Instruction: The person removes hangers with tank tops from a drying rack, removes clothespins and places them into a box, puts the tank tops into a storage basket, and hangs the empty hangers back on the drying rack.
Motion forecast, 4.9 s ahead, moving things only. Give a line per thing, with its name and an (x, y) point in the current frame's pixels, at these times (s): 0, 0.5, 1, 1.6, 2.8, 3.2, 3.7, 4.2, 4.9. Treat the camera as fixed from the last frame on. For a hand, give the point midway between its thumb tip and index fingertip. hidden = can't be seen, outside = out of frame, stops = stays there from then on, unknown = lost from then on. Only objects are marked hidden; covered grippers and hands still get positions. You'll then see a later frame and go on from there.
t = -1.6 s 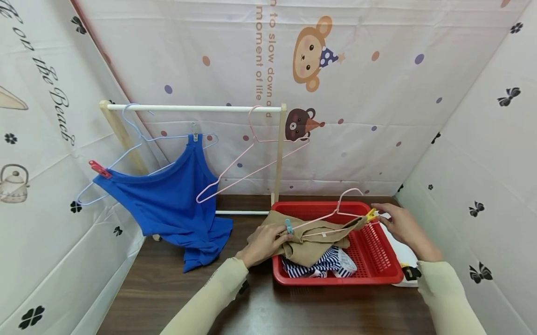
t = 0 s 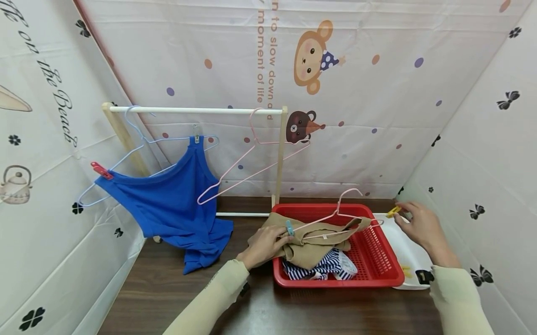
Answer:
khaki tank top: (308, 241) (308, 241) (308, 241) (308, 241) (308, 242) (308, 242) (305, 247) (303, 251) (302, 252)
yellow clothespin: (394, 211) (406, 229) (398, 243) (391, 241) stops
right hand: (400, 212) (405, 231) (403, 241) (402, 234) (351, 210) (322, 214) (301, 222) (290, 228) (290, 230)

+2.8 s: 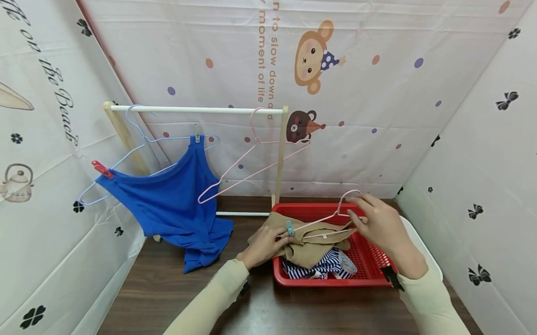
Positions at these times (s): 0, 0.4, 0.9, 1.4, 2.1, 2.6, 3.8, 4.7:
khaki tank top: (308, 241) (308, 241) (305, 247) (303, 250) (302, 251) (302, 251) (307, 241) (307, 242)
light blue clothespin: (290, 228) (290, 228) (290, 228) (289, 226) (290, 226) (291, 229) (375, 203) (418, 214)
right hand: (351, 209) (322, 213) (301, 221) (290, 227) (290, 229) (291, 230) (378, 206) (422, 215)

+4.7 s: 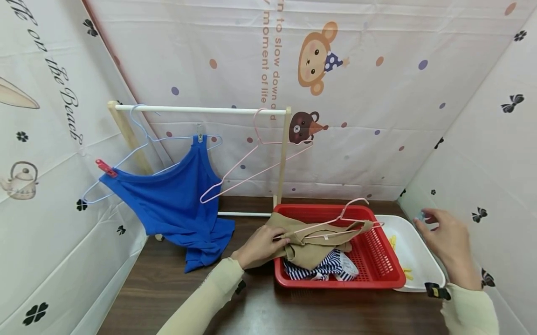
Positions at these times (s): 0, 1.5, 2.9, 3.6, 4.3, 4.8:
light blue clothespin: (421, 217) (399, 250) (400, 254) stops
left hand: (291, 243) (291, 244) (291, 243) (291, 242) (278, 239) (275, 239)
right hand: (425, 218) (409, 248) (370, 227) (367, 228) (370, 231) (372, 231)

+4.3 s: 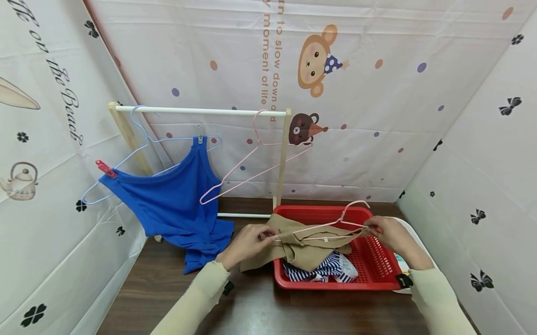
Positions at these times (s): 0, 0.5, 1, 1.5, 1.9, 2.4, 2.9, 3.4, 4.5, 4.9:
right hand: (369, 232) (371, 232) (383, 233) (390, 235) (392, 236) (393, 236) (394, 237) (393, 240) (387, 233) (389, 234)

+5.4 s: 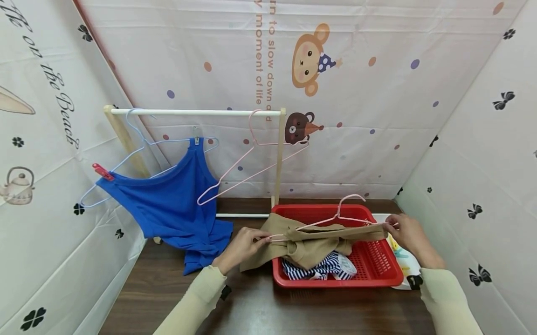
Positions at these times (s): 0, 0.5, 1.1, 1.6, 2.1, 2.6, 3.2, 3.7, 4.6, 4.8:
left hand: (272, 241) (272, 241) (272, 241) (288, 228) (297, 232) (286, 229) (269, 228) (260, 233) (263, 236) (268, 231)

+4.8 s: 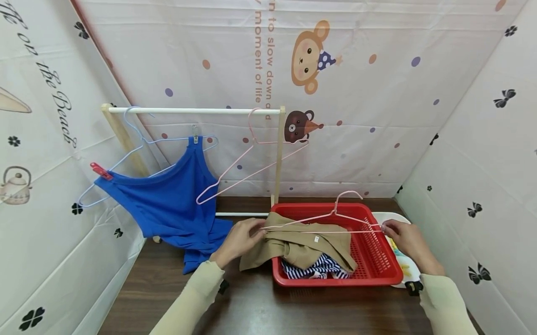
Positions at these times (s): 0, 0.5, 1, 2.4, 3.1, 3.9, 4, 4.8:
pink wire hanger: (334, 219) (334, 220) (334, 221) (297, 201) (275, 191) (236, 175) (232, 174) (200, 172)
left hand: (268, 230) (273, 231) (270, 231) (234, 223) (210, 219) (173, 217) (170, 218) (146, 223)
right hand: (386, 230) (386, 233) (385, 235) (384, 242) stops

